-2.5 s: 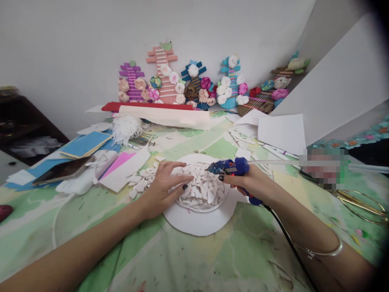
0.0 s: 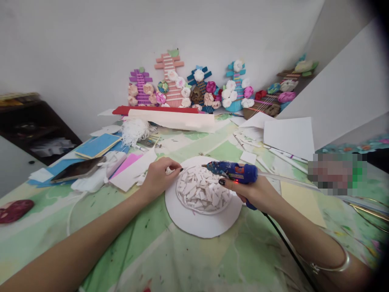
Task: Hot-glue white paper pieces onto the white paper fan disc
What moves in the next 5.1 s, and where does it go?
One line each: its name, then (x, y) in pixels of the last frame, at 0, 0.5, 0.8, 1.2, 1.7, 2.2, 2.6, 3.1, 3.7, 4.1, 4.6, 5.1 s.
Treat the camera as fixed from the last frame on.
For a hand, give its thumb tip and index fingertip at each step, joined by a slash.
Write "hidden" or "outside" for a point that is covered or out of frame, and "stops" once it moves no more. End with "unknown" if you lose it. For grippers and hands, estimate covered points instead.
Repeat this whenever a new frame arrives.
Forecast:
blue hot glue gun: (237, 172) (236, 172) (236, 174) (236, 173) (236, 173) (236, 173) (236, 173) (237, 173) (234, 173) (233, 174) (234, 178) (231, 185)
small white paper piece: (182, 170) (184, 173) (185, 174) (187, 176) (185, 176) (187, 176) (190, 177) hidden hidden hidden hidden hidden
small white paper piece: hidden hidden hidden hidden hidden hidden hidden hidden hidden (163, 166) (182, 168) (188, 176)
left hand: (179, 169)/(181, 170) (182, 172)/(183, 175) (183, 173)/(183, 177) (185, 175)/(188, 179) (185, 174)/(187, 177) (184, 177)/(190, 179) (183, 177)/(195, 176) (174, 168)/(182, 167) (162, 165)/(165, 165) (163, 167)/(163, 167) (179, 170)/(181, 166) (186, 178)/(189, 172)
right hand: (223, 181)/(226, 184) (224, 182)/(222, 180) (224, 183)/(224, 184) (225, 183)/(229, 189) (225, 183)/(228, 187) (225, 184)/(232, 188) (224, 184)/(228, 186) (224, 184)/(226, 178) (223, 186)/(225, 181) (223, 187)/(226, 185) (220, 189)/(219, 181) (217, 196)/(215, 189)

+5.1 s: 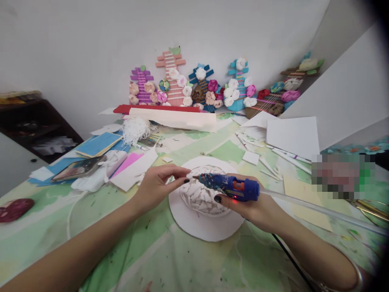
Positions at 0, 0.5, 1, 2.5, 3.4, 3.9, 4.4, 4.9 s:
blue hot glue gun: (234, 187) (233, 186) (239, 179) (238, 180) (239, 179) (240, 174) (246, 169) (251, 167)
left hand: (187, 179)/(191, 173) (189, 181)/(190, 175) (183, 175)/(186, 173) (189, 174)/(195, 177) (188, 175)/(193, 175) (174, 171)/(183, 167) (167, 161)/(170, 161) (189, 156)/(187, 155)
right hand: (220, 198)/(217, 191) (221, 198)/(217, 191) (225, 190)/(226, 187) (227, 190)/(230, 189) (226, 190)/(228, 189) (229, 184)/(230, 179) (235, 177)/(240, 177) (238, 178)/(235, 176)

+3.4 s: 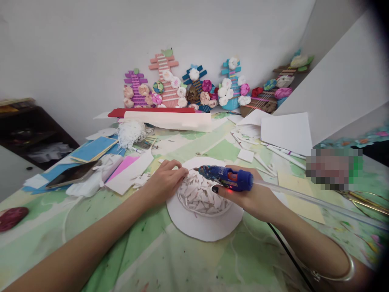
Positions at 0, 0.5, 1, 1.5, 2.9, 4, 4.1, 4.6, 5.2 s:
blue hot glue gun: (230, 177) (233, 172) (238, 167) (242, 165) (268, 148) (264, 150) (258, 153) (254, 154) (244, 163)
small white paper piece: hidden hidden hidden (182, 156) (207, 169) (210, 174) hidden hidden hidden
left hand: (183, 176)/(188, 175) (169, 172)/(178, 167) (162, 162)/(166, 162) (183, 157)/(181, 156) (207, 165)/(210, 168) (199, 170)/(213, 176) (198, 170)/(212, 175) (198, 169)/(211, 174) (159, 160)/(163, 159)
right hand: (219, 188)/(221, 187) (222, 182)/(223, 178) (228, 175)/(233, 174) (230, 175)/(228, 174) (248, 156)/(251, 158) (247, 158)/(250, 160) (245, 159)/(250, 162) (243, 161)/(252, 165) (231, 171)/(233, 169)

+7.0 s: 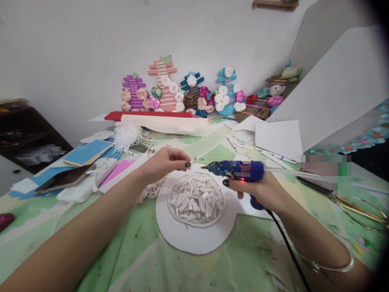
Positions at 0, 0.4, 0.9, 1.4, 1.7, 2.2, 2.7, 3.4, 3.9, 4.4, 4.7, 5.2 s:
blue hot glue gun: (241, 170) (244, 171) (242, 173) (262, 155) (261, 155) (260, 156) (258, 157) (245, 165) (242, 166) (240, 172) (242, 175) (241, 176)
small white paper piece: (191, 162) (198, 167) (197, 163) (206, 182) (207, 183) (207, 185) (207, 187) hidden hidden hidden hidden hidden
small white paper piece: hidden hidden hidden hidden hidden hidden hidden hidden (164, 170) (190, 164) (199, 169) (199, 169)
left hand: (189, 165)/(188, 163) (195, 169)/(196, 166) (195, 165)/(195, 162) (204, 182)/(208, 183) (205, 181)/(210, 185) (204, 182)/(211, 187) (202, 183)/(210, 188) (153, 156)/(156, 155) (161, 170)/(162, 170) (188, 166)/(188, 166) (195, 171)/(196, 171) (196, 170)/(196, 171)
right hand: (228, 182)/(232, 186) (227, 182)/(224, 176) (229, 184)/(230, 184) (244, 163)/(248, 166) (244, 164)/(249, 168) (243, 165)/(250, 170) (241, 164)/(249, 170) (231, 173)/(235, 174) (229, 174)/(237, 179) (224, 183)/(225, 179) (223, 184)/(223, 179) (225, 186)/(224, 182)

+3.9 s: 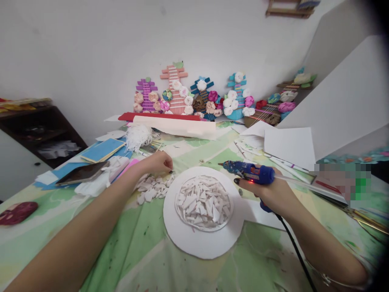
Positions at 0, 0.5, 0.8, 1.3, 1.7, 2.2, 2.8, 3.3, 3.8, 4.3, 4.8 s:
blue hot glue gun: (253, 172) (251, 178) (253, 181) (252, 182) (251, 182) (265, 170) (266, 170) (265, 171) (263, 171) (252, 178) (250, 178)
small white paper piece: (172, 171) (199, 167) (208, 172) (209, 172) (207, 168) (204, 172) (206, 176) (205, 179) (205, 180) hidden hidden
left hand: (170, 171)/(171, 171) (198, 168)/(197, 168) (205, 174)/(205, 174) (206, 173)/(205, 174) (204, 167)/(203, 168) (204, 172)/(205, 175) (205, 173)/(205, 180) (202, 175)/(207, 180) (194, 173)/(206, 179) (182, 163)/(181, 164) (187, 174)/(188, 168)
right hand: (239, 180)/(247, 185) (234, 187)/(234, 184) (233, 189)/(233, 184) (235, 191)/(234, 187) (235, 192)/(231, 187) (247, 177)/(248, 178) (247, 178)/(251, 182) (247, 177)/(252, 183) (245, 178)/(245, 178) (237, 187)/(235, 181) (234, 187)/(232, 179)

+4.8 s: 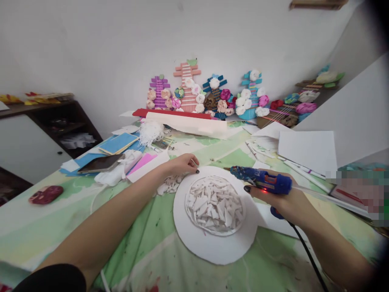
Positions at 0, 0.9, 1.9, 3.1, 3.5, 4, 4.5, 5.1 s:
blue hot glue gun: (266, 180) (267, 180) (255, 177) (253, 191) (254, 192) (276, 179) (271, 180) (270, 182)
small white paper piece: hidden hidden (186, 172) (207, 180) (206, 178) (202, 176) (191, 191) (193, 190)
left hand: (197, 172)/(198, 166) (156, 192)/(156, 193) (183, 177)/(187, 170) (211, 187)/(206, 175) (209, 186)/(204, 175) (203, 181)/(200, 175) (190, 195)/(189, 193) (192, 193)/(186, 195)
right hand: (249, 188)/(246, 180) (250, 188)/(251, 182) (243, 188)/(245, 191) (240, 204)/(240, 204) (241, 205)/(237, 200) (257, 187)/(259, 188) (253, 189)/(257, 190) (252, 191)/(255, 192)

